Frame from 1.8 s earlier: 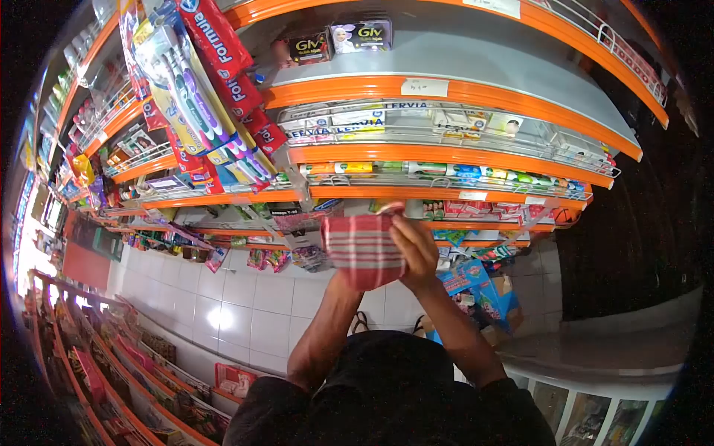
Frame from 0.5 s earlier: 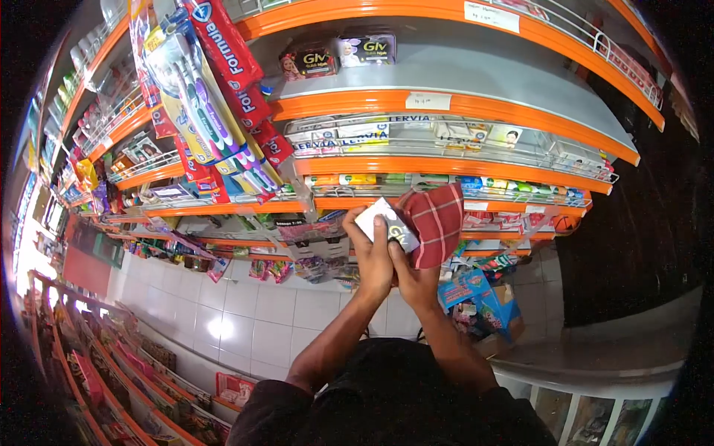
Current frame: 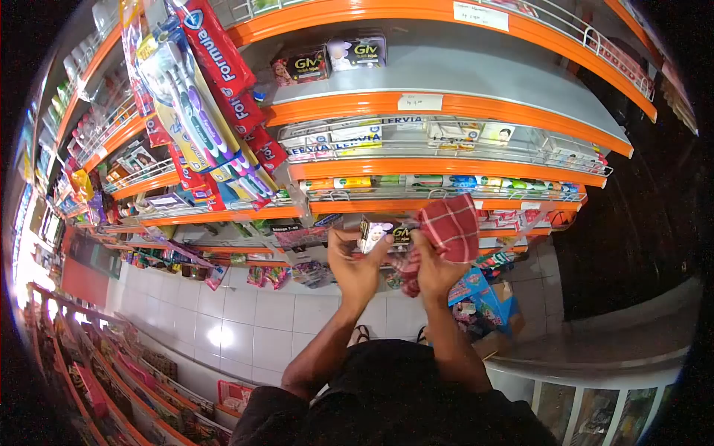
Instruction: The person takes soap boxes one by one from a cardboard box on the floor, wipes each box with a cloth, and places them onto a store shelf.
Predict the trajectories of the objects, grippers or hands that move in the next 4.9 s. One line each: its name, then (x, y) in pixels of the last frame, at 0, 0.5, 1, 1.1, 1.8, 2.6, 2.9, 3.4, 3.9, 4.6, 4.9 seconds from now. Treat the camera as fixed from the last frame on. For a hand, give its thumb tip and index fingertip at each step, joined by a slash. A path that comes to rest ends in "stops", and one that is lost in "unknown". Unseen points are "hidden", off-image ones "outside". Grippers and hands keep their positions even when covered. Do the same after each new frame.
red plaid cloth: (448, 230) (433, 171) (417, 104) (415, 103) (497, 204) (452, 368) (445, 373) (447, 374) (436, 378) (440, 377) (453, 366)
purple and black Giv soap box: (388, 236) (392, 129) (360, 57) stops
blue and brown cardboard box: (482, 303) (482, 303) (482, 303) (482, 303) (482, 303) (482, 303) (482, 303) (492, 312) (481, 320) stops
left hand: (388, 237)/(361, 237) (356, 165)/(332, 141) (297, 183)/(282, 160) (291, 182)/(282, 161) (375, 226)/(381, 206) (459, 320)/(461, 316) (469, 335)/(468, 331) (488, 365)/(490, 357) (461, 340)/(460, 338) (454, 329)/(459, 327) (481, 319)/(480, 314)
right hand: (417, 233)/(445, 217) (413, 149)/(428, 118) (381, 71)/(421, 73) (379, 71)/(419, 69) (521, 182)/(526, 173) (459, 375)/(457, 368) (451, 378)/(444, 373) (456, 376)/(448, 370) (442, 384)/(438, 379) (447, 380)/(441, 373) (459, 372)/(457, 366)

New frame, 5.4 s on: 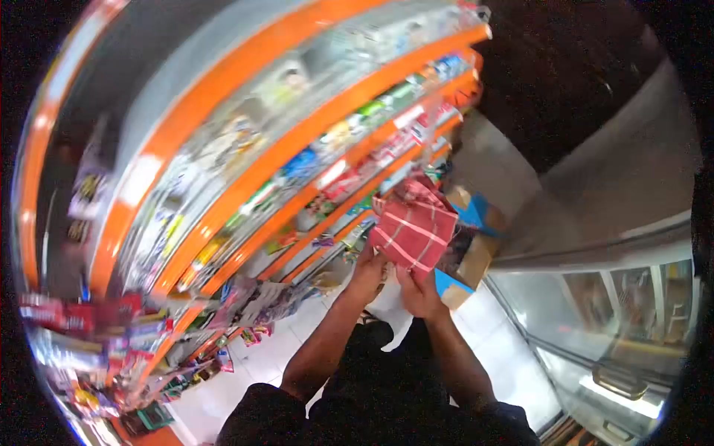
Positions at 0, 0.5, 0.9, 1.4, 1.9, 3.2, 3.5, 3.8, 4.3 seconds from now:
red plaid cloth: (414, 229) (360, 231) (245, 347) (187, 305) (317, 285) (345, 288) (340, 307) (334, 293) (340, 291)
white Giv soap box: (407, 261) (280, 289) (281, 304) (284, 323) (239, 314) (314, 322) (289, 338) (274, 336) (295, 349)
left hand: (391, 256)/(387, 237) (254, 275)/(259, 264) (222, 284)/(242, 260) (227, 297)/(243, 262) (215, 302)/(223, 290) (328, 319)/(313, 286) (287, 330)/(287, 293) (256, 328)/(261, 291) (289, 348)/(281, 297)
right hand: (402, 268)/(394, 252) (340, 265)/(331, 248) (276, 364)/(254, 319) (235, 325)/(206, 278) (344, 272)/(328, 267) (346, 260)/(353, 232) (344, 269)/(333, 262) (363, 245)/(341, 248) (342, 263)/(326, 254)

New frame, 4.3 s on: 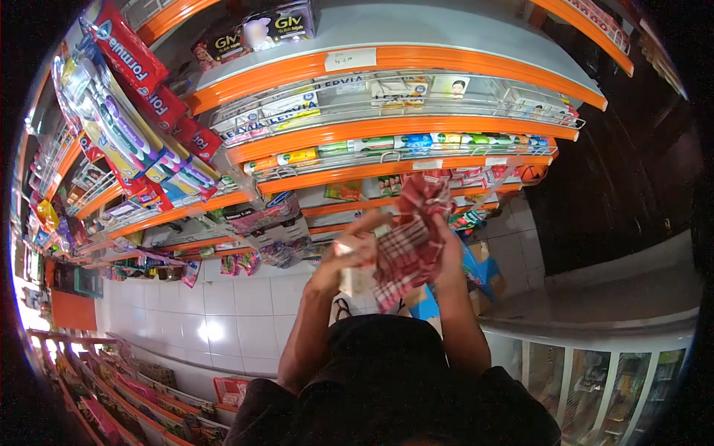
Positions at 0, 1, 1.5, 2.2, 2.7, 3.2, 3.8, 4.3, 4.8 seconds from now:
red plaid cloth: (411, 240) (371, 215) (322, 238) (393, 161) (434, 170) (468, 183) (509, 251) (507, 263) (500, 259)
white Giv soap box: (355, 263) (351, 238) (353, 222) (357, 200) (363, 210) (371, 177) (359, 10) stops
left hand: (358, 255)/(367, 217) (329, 194)/(355, 192) (323, 198)/(346, 192) (350, 201)/(344, 178) (363, 204)/(358, 186) (379, 191)/(377, 144) (371, 10)/outside (366, 24)/outside outside
right hand: (431, 217)/(414, 209) (365, 252)/(358, 240) (335, 241)/(334, 202) (402, 191)/(403, 171) (419, 204)/(416, 191) (457, 208)/(486, 200) (512, 258)/(522, 258) (511, 275)/(512, 273) (504, 271)/(509, 270)

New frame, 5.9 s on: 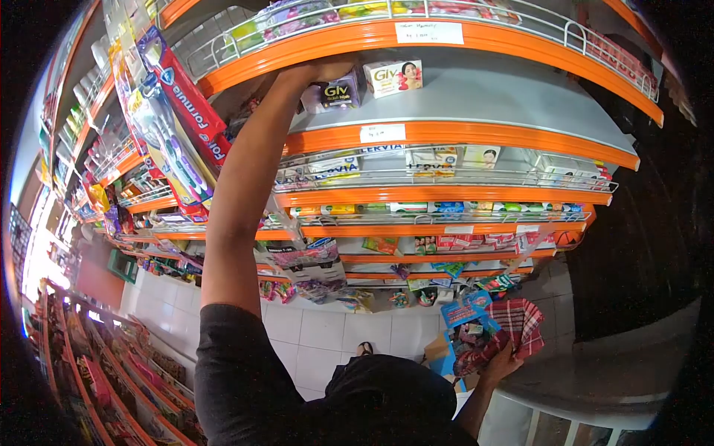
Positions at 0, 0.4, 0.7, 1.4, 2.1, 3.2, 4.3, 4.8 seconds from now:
red plaid cloth: (511, 330) (511, 330) (515, 336) (521, 342) (519, 355) (442, 405) (507, 294) (469, 282)
white Giv soap box: (395, 78) (395, 78) (395, 79) (386, 71) (383, 64) stops
left hand: (363, 52)/(358, 41) (358, 54)/(352, 44) (389, 59)/(384, 51) (400, 59)/(394, 50) (377, 59)/(371, 42) (461, 353)/(463, 354) (478, 305)/(483, 297) (406, 258)/(411, 252)
right hand: (513, 340)/(513, 338) (512, 341)/(510, 345) (515, 346)/(516, 347) (519, 355)/(519, 361) (516, 364)/(514, 367) (442, 409)/(442, 402) (483, 319)/(487, 312) (455, 310)/(460, 296)

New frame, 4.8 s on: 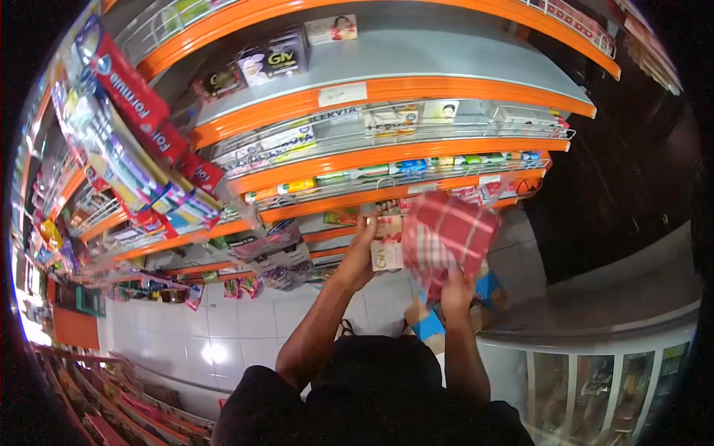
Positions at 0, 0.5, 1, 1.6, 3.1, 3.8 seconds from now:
red plaid cloth: (448, 236) (389, 292) (371, 281) (370, 263) (348, 290) (412, 244)
white Giv soap box: (387, 243) (347, 227) (347, 223) hidden (342, 226) (390, 248)
left hand: (381, 223)/(384, 216) (320, 209)/(344, 192) (316, 212)/(348, 205) (362, 250)/(349, 217) (322, 216)/(352, 220) (385, 245)/(370, 225)
right hand: (440, 267)/(442, 252) (399, 283)/(400, 252) (378, 288)/(376, 253) (391, 276)/(385, 247) (375, 294)/(363, 267) (402, 243)/(409, 229)

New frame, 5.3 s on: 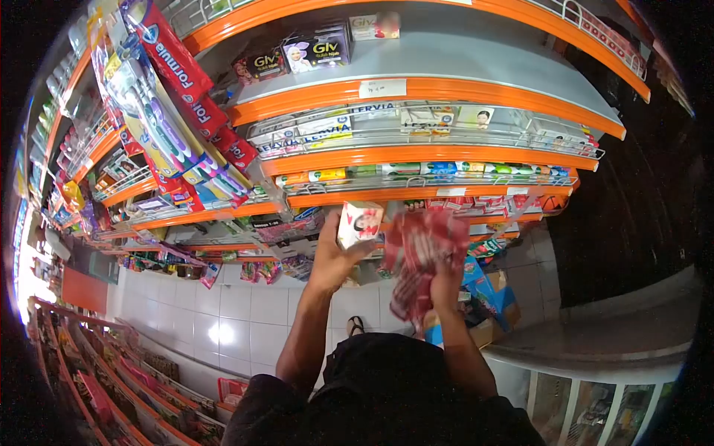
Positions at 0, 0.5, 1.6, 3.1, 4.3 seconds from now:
red plaid cloth: (424, 254) (420, 254) (431, 235) (486, 288) (458, 355)
white Giv soap box: (360, 225) (365, 228) (383, 223) (388, 32) hidden
left hand: (373, 242)/(364, 214) (374, 245)/(359, 220) (386, 219)/(374, 198) (383, 29)/(375, 14) (461, 306)/(461, 304)
right hand: (437, 252)/(434, 238) (427, 254)/(423, 240) (441, 232)/(435, 222) (507, 284)/(501, 278) (480, 349)/(479, 342)

